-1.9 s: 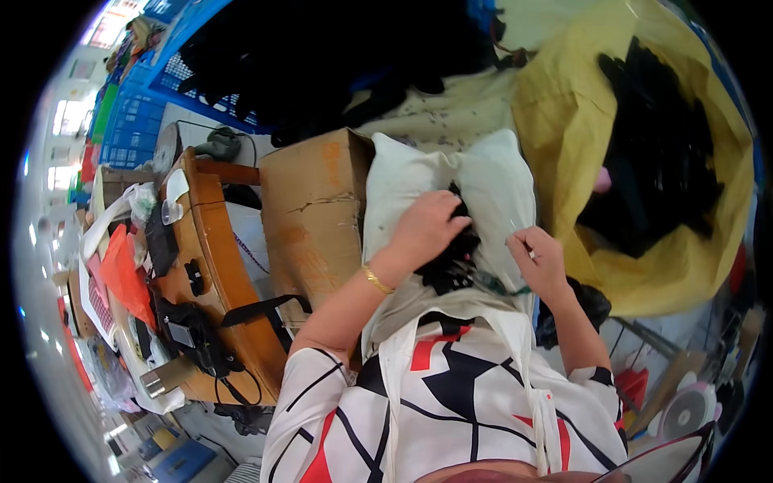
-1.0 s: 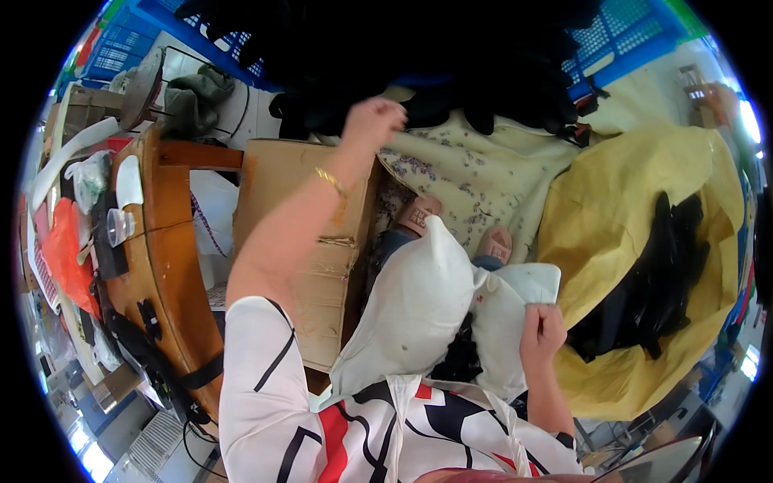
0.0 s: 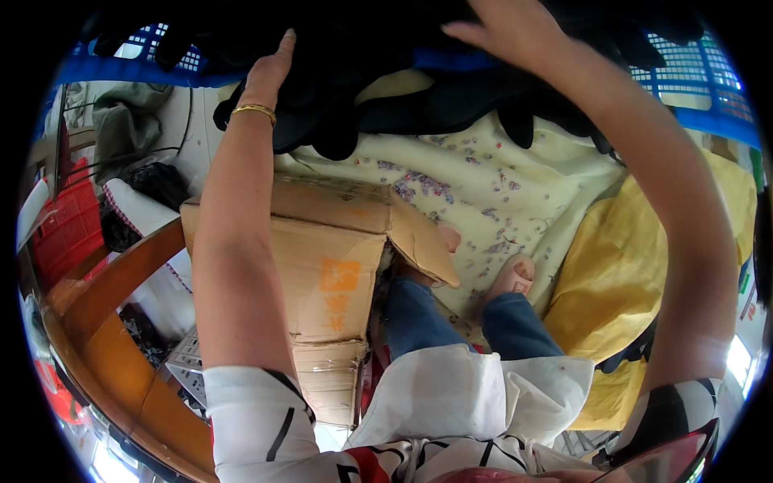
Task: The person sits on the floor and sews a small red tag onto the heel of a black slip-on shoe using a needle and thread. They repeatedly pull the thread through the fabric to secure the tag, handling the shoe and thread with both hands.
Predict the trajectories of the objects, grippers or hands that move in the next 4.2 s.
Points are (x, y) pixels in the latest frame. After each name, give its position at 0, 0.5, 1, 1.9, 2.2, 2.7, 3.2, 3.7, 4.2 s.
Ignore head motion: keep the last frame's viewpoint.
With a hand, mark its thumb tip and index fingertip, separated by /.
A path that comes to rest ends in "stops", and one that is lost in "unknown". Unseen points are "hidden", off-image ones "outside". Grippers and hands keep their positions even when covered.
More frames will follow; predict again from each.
stack of black slip-on shoes: hidden (358, 54) (397, 97) (281, 326) (280, 344) (304, 368) (328, 349) stops
heap of black cloth shoes: hidden hidden hidden hidden (350, 160) (350, 160) (363, 134) (389, 114) (367, 128)
left hand: (292, 35)/(273, 64) (311, 35)/(284, 64) (368, 50)/(326, 53) (275, 393)/(271, 379) (251, 439)/(231, 433) (268, 407)/(252, 395) (345, 183)/(347, 173) (382, 162)/(380, 147) (329, 89)/(321, 67)
right hand: (456, 30)/outside (391, 14)/outside (420, 89)/(448, 78) (339, 404)/(306, 400) (344, 413)/(314, 406) (454, 357)/(452, 360) (585, 406)/(572, 410) (575, 402)/(562, 406) (565, 389)/(552, 393)

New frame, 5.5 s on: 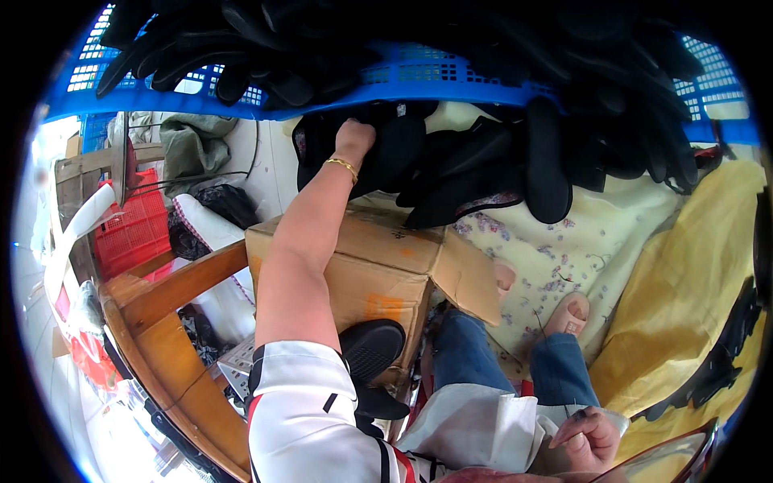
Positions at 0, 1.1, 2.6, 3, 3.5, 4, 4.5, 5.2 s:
bunch of black shoes with floral lining: (320, 142) (320, 142) (329, 140) (334, 144) (318, 150) (347, 169) (337, 160) (365, 178)
heap of black cloth shoes: (447, 169) (488, 210) (477, 205) stops
left hand: (363, 126)/(359, 125) (472, 168)/(461, 167) (367, 139)/(365, 123) (367, 134)/(356, 107) (359, 139)/(359, 133) (391, 142)/(386, 128) (309, 157)/(287, 131) (350, 167)/(364, 152)
right hand: (573, 435)/(563, 441) (557, 444)/(560, 443) (563, 436)/(566, 425) (569, 417)/(573, 418) (575, 421)/(579, 419) (571, 420)/(575, 418) (565, 415)/(570, 415) (559, 421)/(567, 418)

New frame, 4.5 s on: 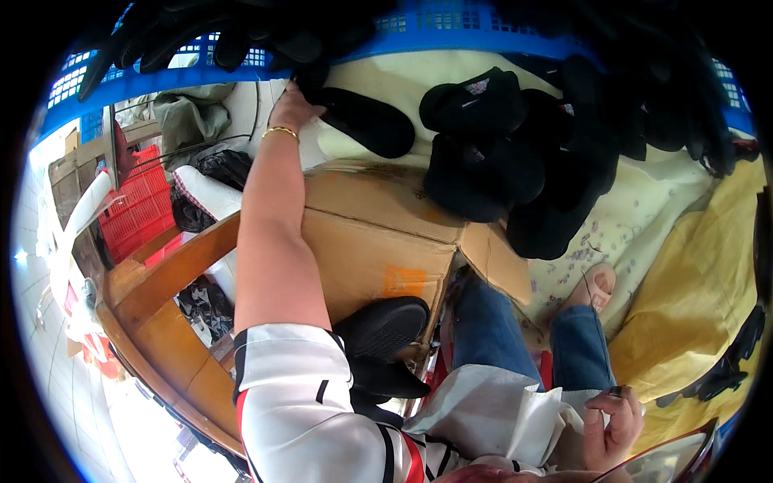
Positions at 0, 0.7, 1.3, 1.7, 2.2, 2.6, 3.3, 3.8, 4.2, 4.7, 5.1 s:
sewing needle with black thread: hidden hidden hidden hidden hidden (619, 413) (603, 472) outside outside (516, 479) outside
bunch of black shoes with floral lining: (350, 111) (382, 129) (370, 132) (487, 131) (480, 155) (351, 330) (351, 279) (347, 356) stops
left hand: (319, 109)/(293, 83) (365, 117)/(380, 101) (366, 106)/(368, 91) (491, 110)/(503, 75) (469, 107)/(481, 97) (301, 294)/(327, 262) (293, 277)/(312, 238) outside (502, 482)/(496, 475) (493, 470)/(494, 464) (519, 470)/(528, 472)
right hand: (591, 410)/(596, 410) (585, 416)/(592, 413) (589, 419)/(594, 417) (579, 433)/(584, 427) (590, 442)/(598, 440) (599, 428)/(603, 423) (584, 480)/(586, 473) outside outside outside/(513, 481) outside

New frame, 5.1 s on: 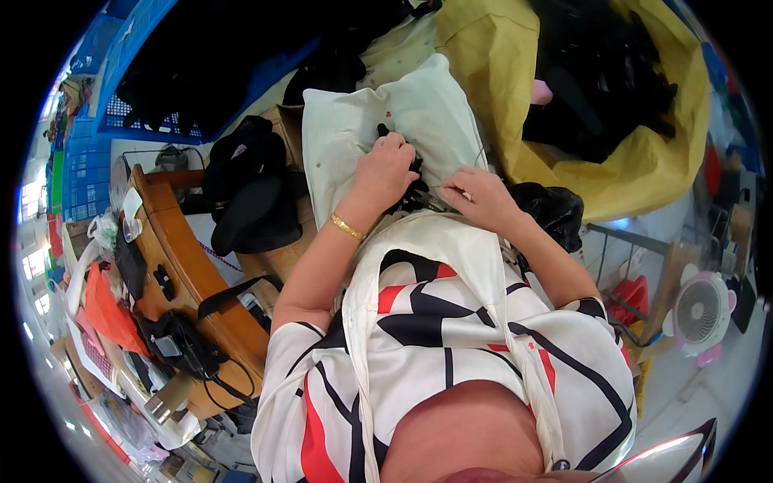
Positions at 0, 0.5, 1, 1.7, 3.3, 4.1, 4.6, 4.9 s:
sewing needle with black thread: (440, 187) (416, 148) (410, 171) (415, 210) (411, 224) (413, 228) (410, 226) (405, 221)
small black bow with red tag: (411, 163) (411, 133) (403, 178) (414, 219) (415, 232) stops
left hand: (414, 173)/(410, 157) (391, 130)/(392, 120) (403, 186)/(402, 172) (400, 222)/(408, 206) (407, 235)/(407, 221) stops
right hand: (448, 194)/(450, 189) (419, 154)/(413, 158) (419, 179)/(414, 167) (436, 212)/(426, 209) (427, 225)/(426, 226) (430, 231)/(419, 231) (424, 228)/(418, 231) (412, 220)/(411, 216)

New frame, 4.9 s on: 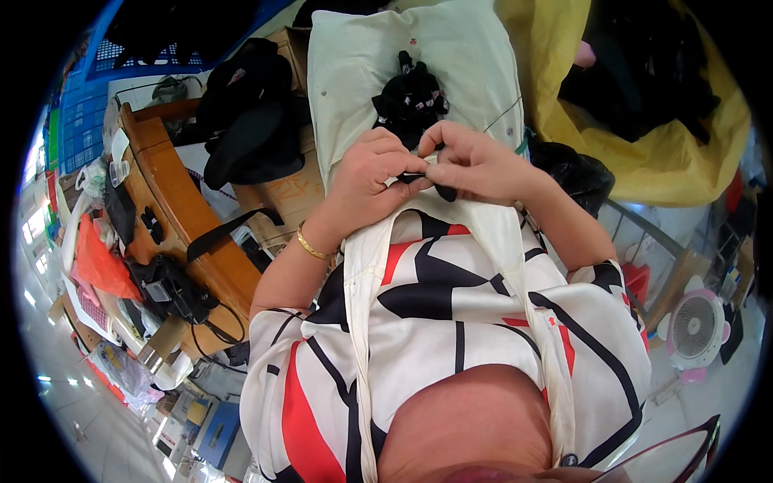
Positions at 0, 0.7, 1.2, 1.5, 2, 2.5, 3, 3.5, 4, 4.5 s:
sewing needle with black thread: (424, 167) (514, 108) (435, 125) (438, 110) (429, 114) (455, 101) (428, 92) (382, 115) (369, 128) (367, 136)
small black bow with red tag: (432, 184) (421, 142) (414, 140) (422, 125) (416, 129) (443, 114) (413, 102) (391, 137) hidden hidden
black slip-on shoe: hidden (246, 141) (246, 141) (232, 158) (274, 134) (336, 123) (355, 131) (355, 139) stops
left hand: (424, 182)/(425, 168) (407, 148)/(407, 139) (411, 148)/(406, 142) (290, 111)/(275, 103) (252, 147)/(228, 141) (337, 161)/(301, 149) (358, 150)/(355, 143) (354, 139)/(362, 130) (343, 137)/(355, 141) (352, 139)/(363, 140)
right hand: (433, 168)/(432, 161) (534, 79)/(528, 93) (457, 123)/(451, 112) (439, 121)/(440, 117) (433, 122)/(434, 120) (457, 105)/(455, 108) (431, 98)/(426, 98) (390, 130)/(387, 123) (385, 139)/(382, 134) (386, 143)/(383, 140)

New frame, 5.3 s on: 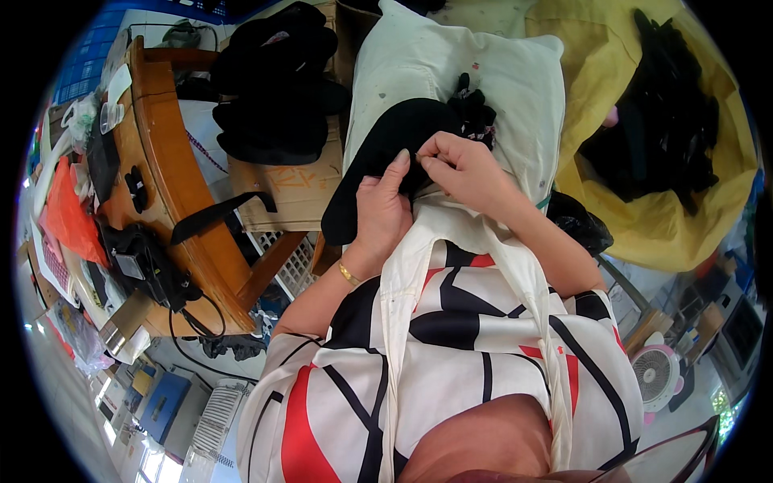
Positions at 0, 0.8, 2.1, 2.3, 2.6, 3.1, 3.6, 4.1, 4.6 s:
sewing needle with black thread: (414, 155) (406, 147) (555, 159) (564, 150) (635, 169) (491, 156) (480, 158) (481, 157) (489, 169)
small black bow with red tag: hidden hidden (478, 118) (471, 128) (474, 137) (472, 156) (467, 156) (471, 160) (494, 162)
black slip-on shoe: (386, 150) (384, 148) (492, 132) (483, 127) (477, 123) (478, 116) stops
left hand: (404, 152)/(409, 162) (396, 154)/(406, 155) (490, 131)/(485, 135) (487, 138)/(476, 149) (486, 152)/(470, 146) (469, 145)/(472, 147) (462, 143)/(469, 147) (466, 145)/(472, 145) (483, 169)/(481, 159)
right hand: (429, 165)/(428, 164) (422, 160)/(423, 148) (563, 155)/(553, 159) (570, 150)/(564, 154) (633, 170)/(629, 172) (505, 173)/(500, 164) (491, 173)/(489, 164) (492, 172)/(489, 165) (491, 174)/(489, 177)

